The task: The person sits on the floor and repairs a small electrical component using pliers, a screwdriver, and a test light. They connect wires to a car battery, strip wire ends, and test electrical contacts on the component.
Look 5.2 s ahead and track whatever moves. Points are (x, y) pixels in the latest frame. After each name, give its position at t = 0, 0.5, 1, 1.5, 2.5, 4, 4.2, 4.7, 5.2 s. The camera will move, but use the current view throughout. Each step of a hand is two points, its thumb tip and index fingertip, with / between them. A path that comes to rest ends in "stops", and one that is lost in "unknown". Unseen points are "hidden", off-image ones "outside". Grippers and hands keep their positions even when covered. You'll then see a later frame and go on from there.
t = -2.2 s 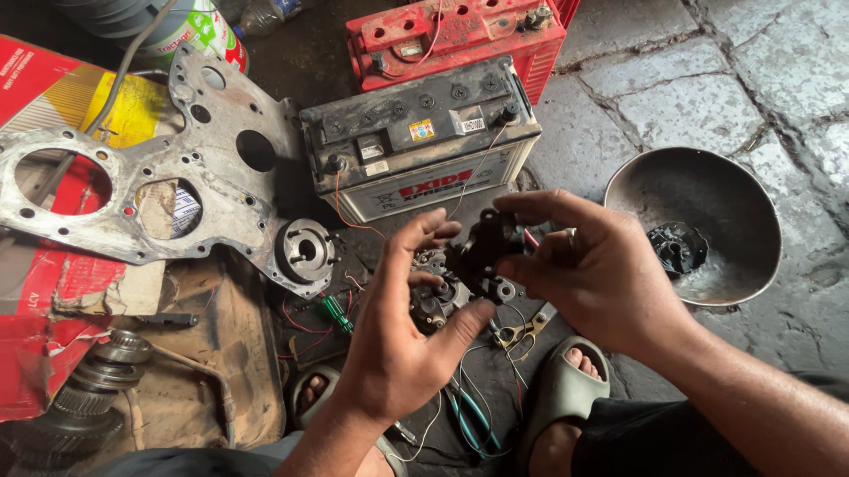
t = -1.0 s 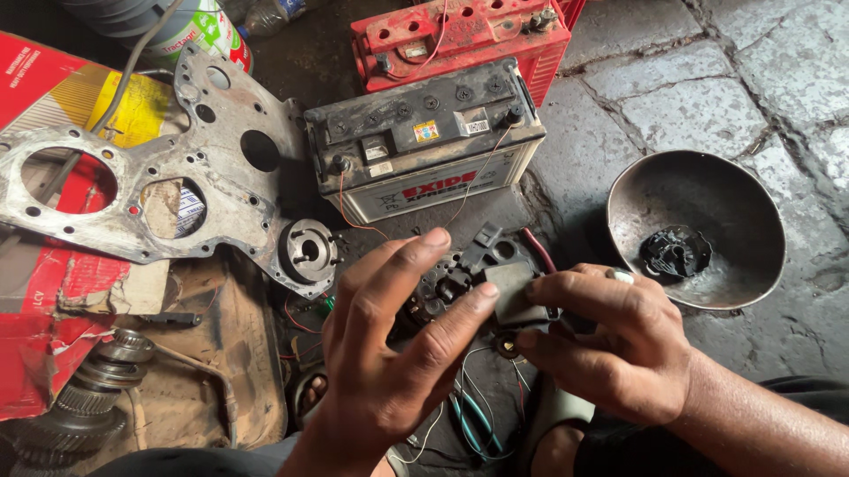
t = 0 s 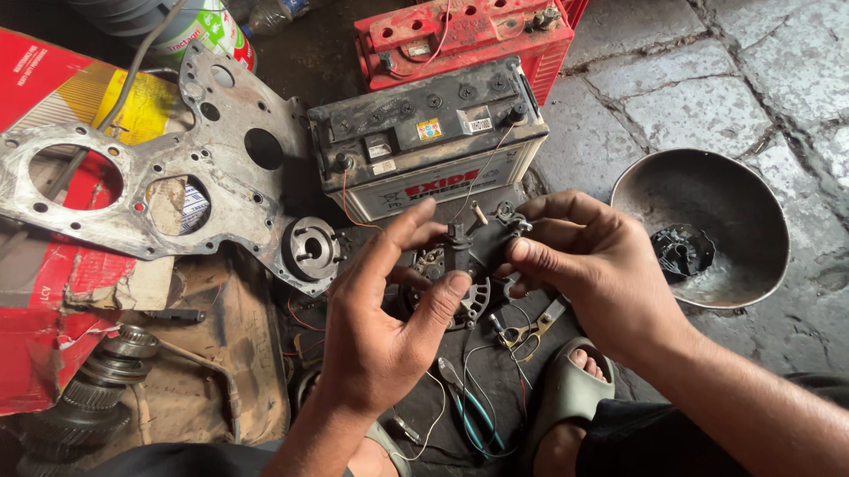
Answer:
black alternator voltage regulator: (480, 246) (480, 247) (482, 247) (475, 257) (435, 286) (433, 299) (419, 292) (417, 311) (414, 319)
left hand: (465, 277)/(431, 200) (477, 306)/(448, 207) (480, 308)/(451, 221) (480, 312)/(464, 220) (456, 345)/(425, 230) (450, 369)/(422, 256) (421, 325)/(408, 243) (429, 292)/(406, 287) (432, 283)/(400, 305)
right hand: (525, 246)/(524, 217) (547, 220)/(519, 209) (630, 161)/(516, 207) (531, 243)/(502, 219) (484, 313)/(450, 323) (466, 343)/(443, 367) (472, 333)/(464, 362) (463, 313)/(450, 370) (451, 327)/(446, 379)

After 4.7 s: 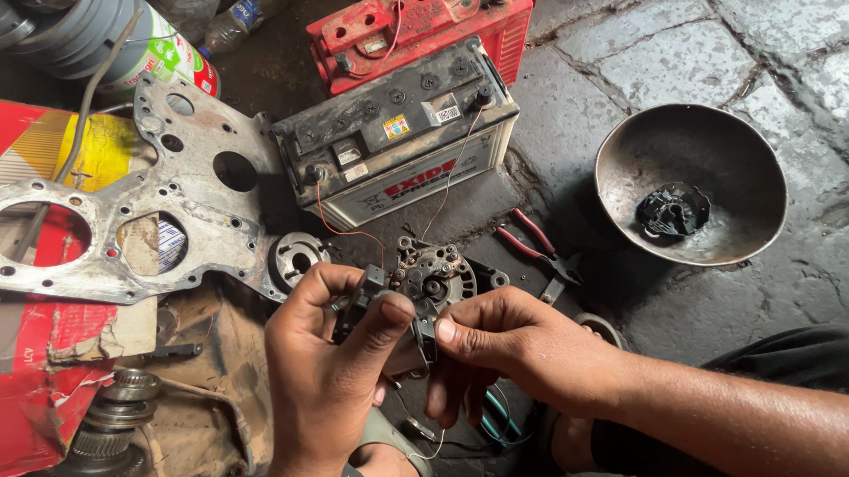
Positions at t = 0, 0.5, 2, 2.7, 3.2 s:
black alternator voltage regulator: (393, 325) (394, 331) (411, 334) (403, 312) (332, 281)
left hand: (398, 306)/(381, 300) (405, 293)/(379, 319) (398, 294)/(398, 273) (397, 282)/(393, 263) (342, 290)/(336, 264)
right hand: (440, 320)/(437, 379) (434, 334)/(437, 388) (440, 346)/(431, 363) (491, 295)/(473, 263) outside

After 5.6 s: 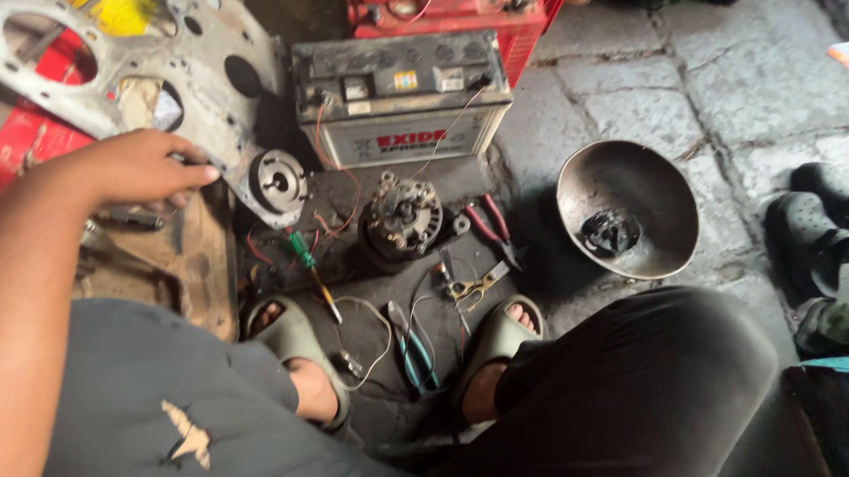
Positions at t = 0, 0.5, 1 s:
left hand: (215, 177)/(209, 172) (216, 180)/(207, 172) (339, 57)/(337, 60)

